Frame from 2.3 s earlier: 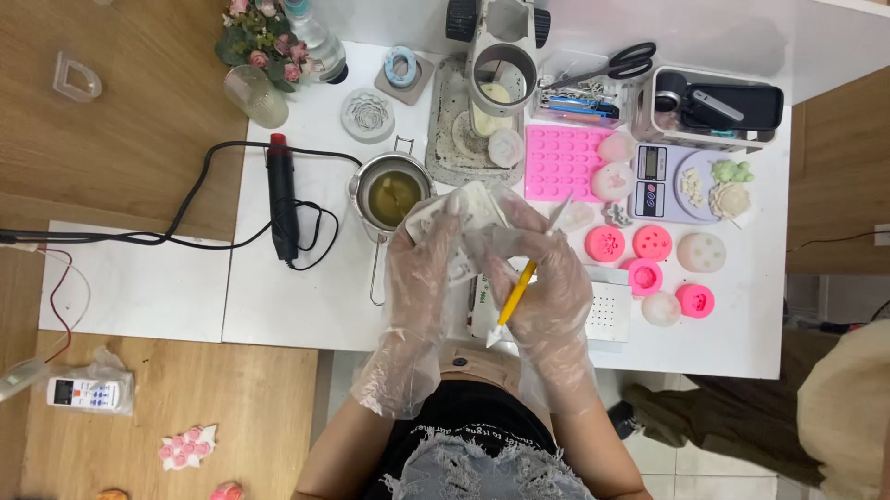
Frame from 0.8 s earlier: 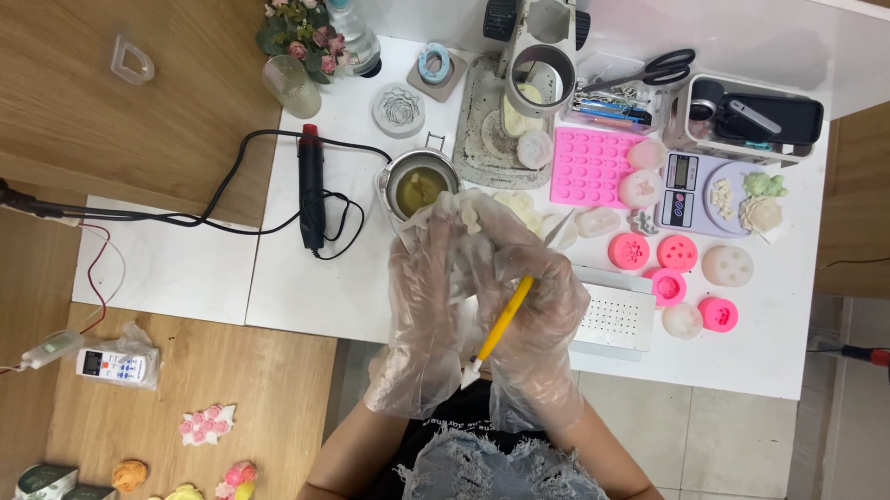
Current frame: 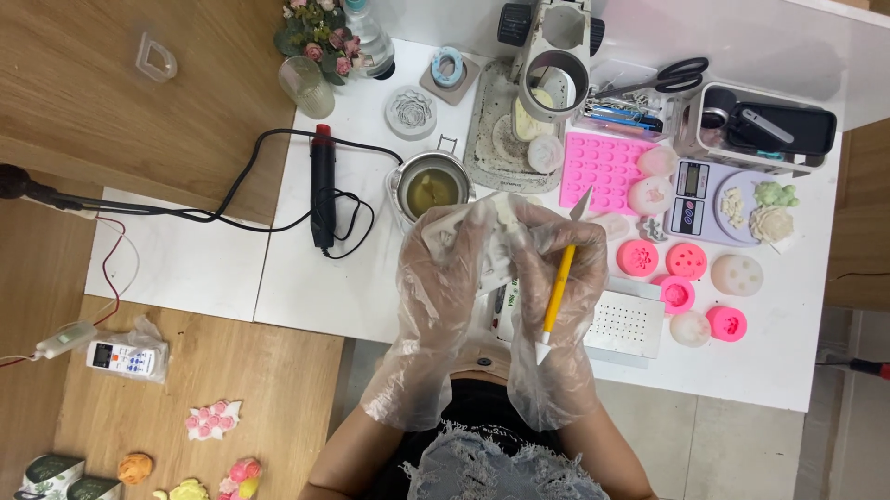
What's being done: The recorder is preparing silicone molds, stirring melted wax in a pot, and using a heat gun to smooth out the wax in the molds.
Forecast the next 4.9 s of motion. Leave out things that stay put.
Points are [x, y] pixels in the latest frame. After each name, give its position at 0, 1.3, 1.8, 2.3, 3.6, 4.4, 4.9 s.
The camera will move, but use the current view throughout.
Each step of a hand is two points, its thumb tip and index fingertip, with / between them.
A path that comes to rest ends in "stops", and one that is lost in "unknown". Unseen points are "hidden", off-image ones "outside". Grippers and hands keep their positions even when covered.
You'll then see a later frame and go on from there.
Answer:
white silicone letter mold: [470, 243] [483, 240] [478, 238] [513, 273] [590, 298] stops
yellow sculpting tool: [559, 287] [574, 280] [548, 290] [611, 293] [751, 207] [773, 201] [733, 208]
left hand: [479, 216]/[485, 219] [500, 205]/[503, 217] [481, 213]/[488, 208] [516, 233]/[521, 236] [599, 274]/[576, 277] stops
right hand: [515, 238]/[552, 236] [529, 232]/[565, 232] [501, 243]/[540, 236] [570, 253]/[592, 250] [762, 204]/[767, 200] [784, 197]/[794, 192] [744, 205]/[753, 196]

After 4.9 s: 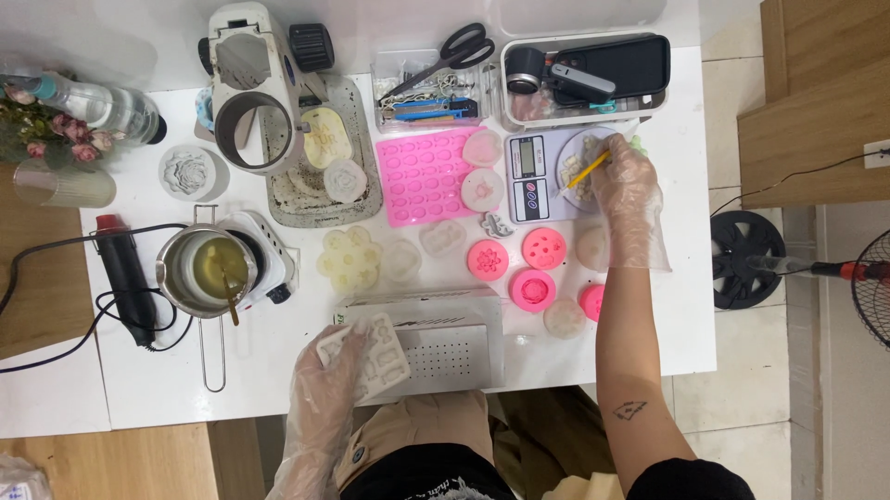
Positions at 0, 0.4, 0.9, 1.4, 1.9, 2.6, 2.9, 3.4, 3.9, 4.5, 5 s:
white silicone letter mold: [367, 357] [365, 353] [366, 351] [369, 353] [367, 352] [365, 354] [364, 355] [367, 354] [368, 351] [352, 342] [337, 380]
yellow sculpting tool: [588, 169] [585, 171] [588, 173] [590, 169] [587, 178] [592, 164] [595, 158] [592, 160] [610, 158] [640, 288] [365, 410]
left hand: [362, 332]/[357, 332] [358, 328]/[356, 329] [359, 329]/[356, 332] [360, 332]/[354, 331] [358, 330]/[352, 330] [356, 332]/[350, 335] [357, 331]/[350, 334] [358, 333]/[351, 332] [359, 330]/[353, 331] [279, 332]/[332, 323] [294, 353]/[337, 351]
right hand: [600, 163]/[605, 150] [600, 167]/[602, 155] [601, 164]/[606, 153] [602, 164]/[605, 151] [604, 165]/[599, 153] [607, 157]/[604, 144] [605, 152]/[601, 141] [601, 157]/[601, 146] [611, 151]/[615, 145] [655, 244]/[637, 252] [356, 372]/[375, 368]

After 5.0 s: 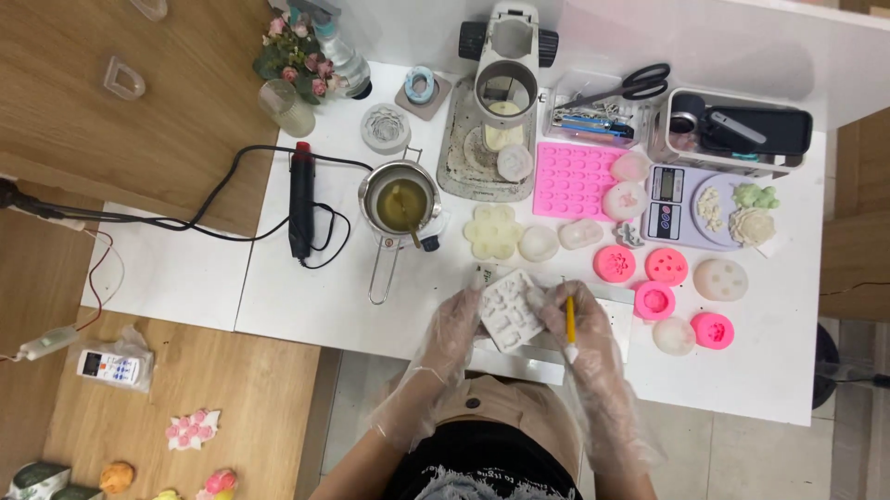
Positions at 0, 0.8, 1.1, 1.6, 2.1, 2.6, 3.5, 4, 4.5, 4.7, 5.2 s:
white silicone letter mold: [510, 310] [614, 308] [644, 224] [628, 123] [622, 120] [615, 116] stops
yellow sculpting tool: [570, 319] [655, 365] [689, 267] [663, 138] [627, 122] [624, 175] [568, 192] stops
gold stirring spoon: [413, 231] [413, 231] [413, 231] [413, 231] [413, 231] [413, 231] [413, 231] [387, 209] [389, 188] [402, 187] [398, 194]
left hand: [475, 281]/[489, 298] [405, 346]/[404, 323] unknown
right hand: [536, 304]/[550, 305] [636, 338]/[641, 343] [678, 249]/[675, 248] [645, 126]/[646, 126] [636, 110]/[646, 107] [633, 168]/[635, 157] [509, 248]/[499, 214] [374, 212]/[386, 202] [374, 172]/[380, 166] [390, 175]/[401, 172] [385, 176]/[391, 175]

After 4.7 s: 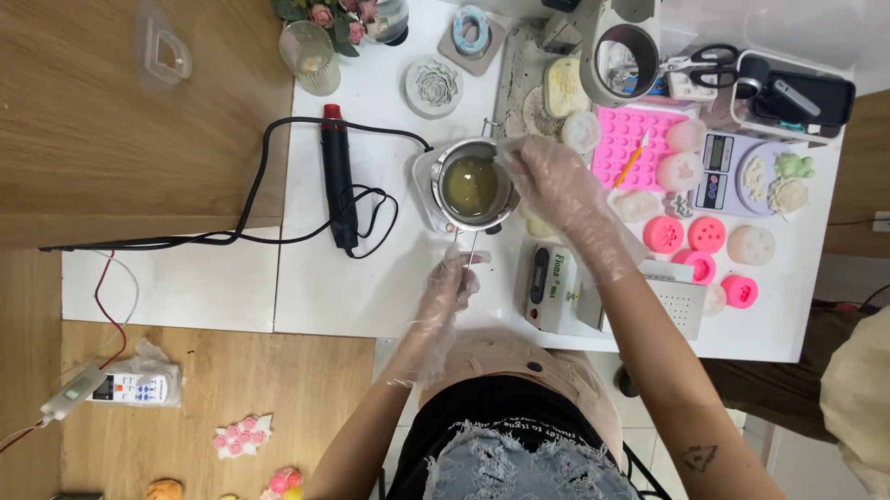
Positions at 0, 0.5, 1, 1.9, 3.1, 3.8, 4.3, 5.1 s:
gold stirring spoon: [489, 164] [485, 172] [482, 170] [486, 214] [489, 168] [523, 199] [508, 201] [511, 186]
right hand: [503, 159]/[512, 154] [500, 160]/[497, 157] [496, 160]/[491, 156] [499, 205]/[502, 208] [504, 157]/[502, 157] [556, 208]/[551, 208] [529, 216]/[525, 206] [528, 178]/[522, 178]

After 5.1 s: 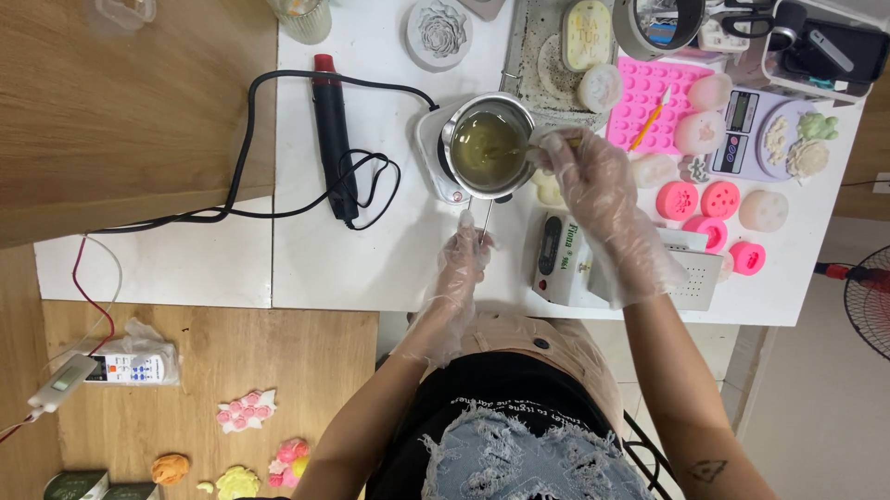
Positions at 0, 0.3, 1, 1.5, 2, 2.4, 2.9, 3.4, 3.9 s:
gold stirring spoon: [528, 149] [536, 139] [503, 120] [503, 125] [503, 130] [503, 134] [495, 150] [491, 164] [492, 164]
right hand: [552, 140]/[542, 140] [563, 109]/[561, 119] [509, 97]/[531, 101] [485, 104]/[514, 105] [487, 109]/[512, 109] [512, 94]/[511, 111] [487, 117]/[495, 117] [491, 97]/[499, 131] [489, 95]/[509, 128]

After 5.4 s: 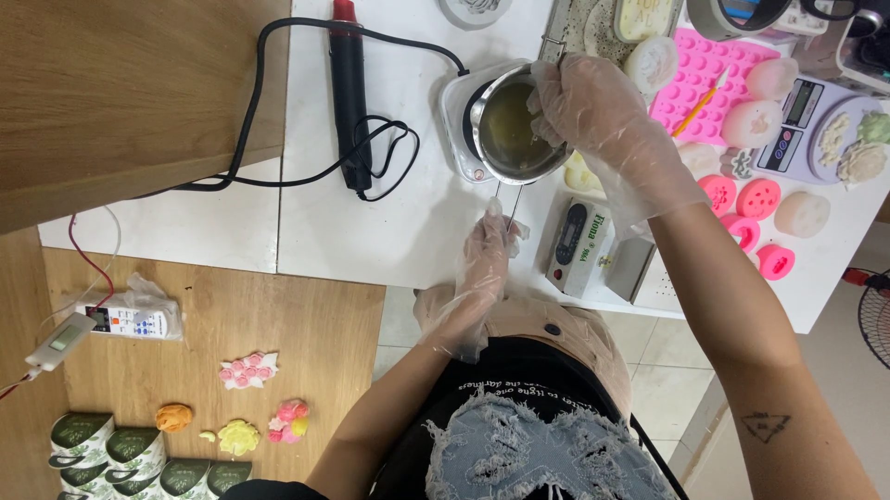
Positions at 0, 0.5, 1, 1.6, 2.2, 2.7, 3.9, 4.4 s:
gold stirring spoon: [533, 142] [539, 152] [546, 164] [558, 162] [569, 149] [562, 150] [563, 137] [564, 134]
right hand: [537, 64]/[552, 106] [526, 81]/[541, 120] [566, 147]/[558, 157] [594, 155]/[577, 164] [601, 161]/[592, 155] [599, 149]/[582, 159] [601, 121]/[592, 142] [602, 104]/[595, 133]

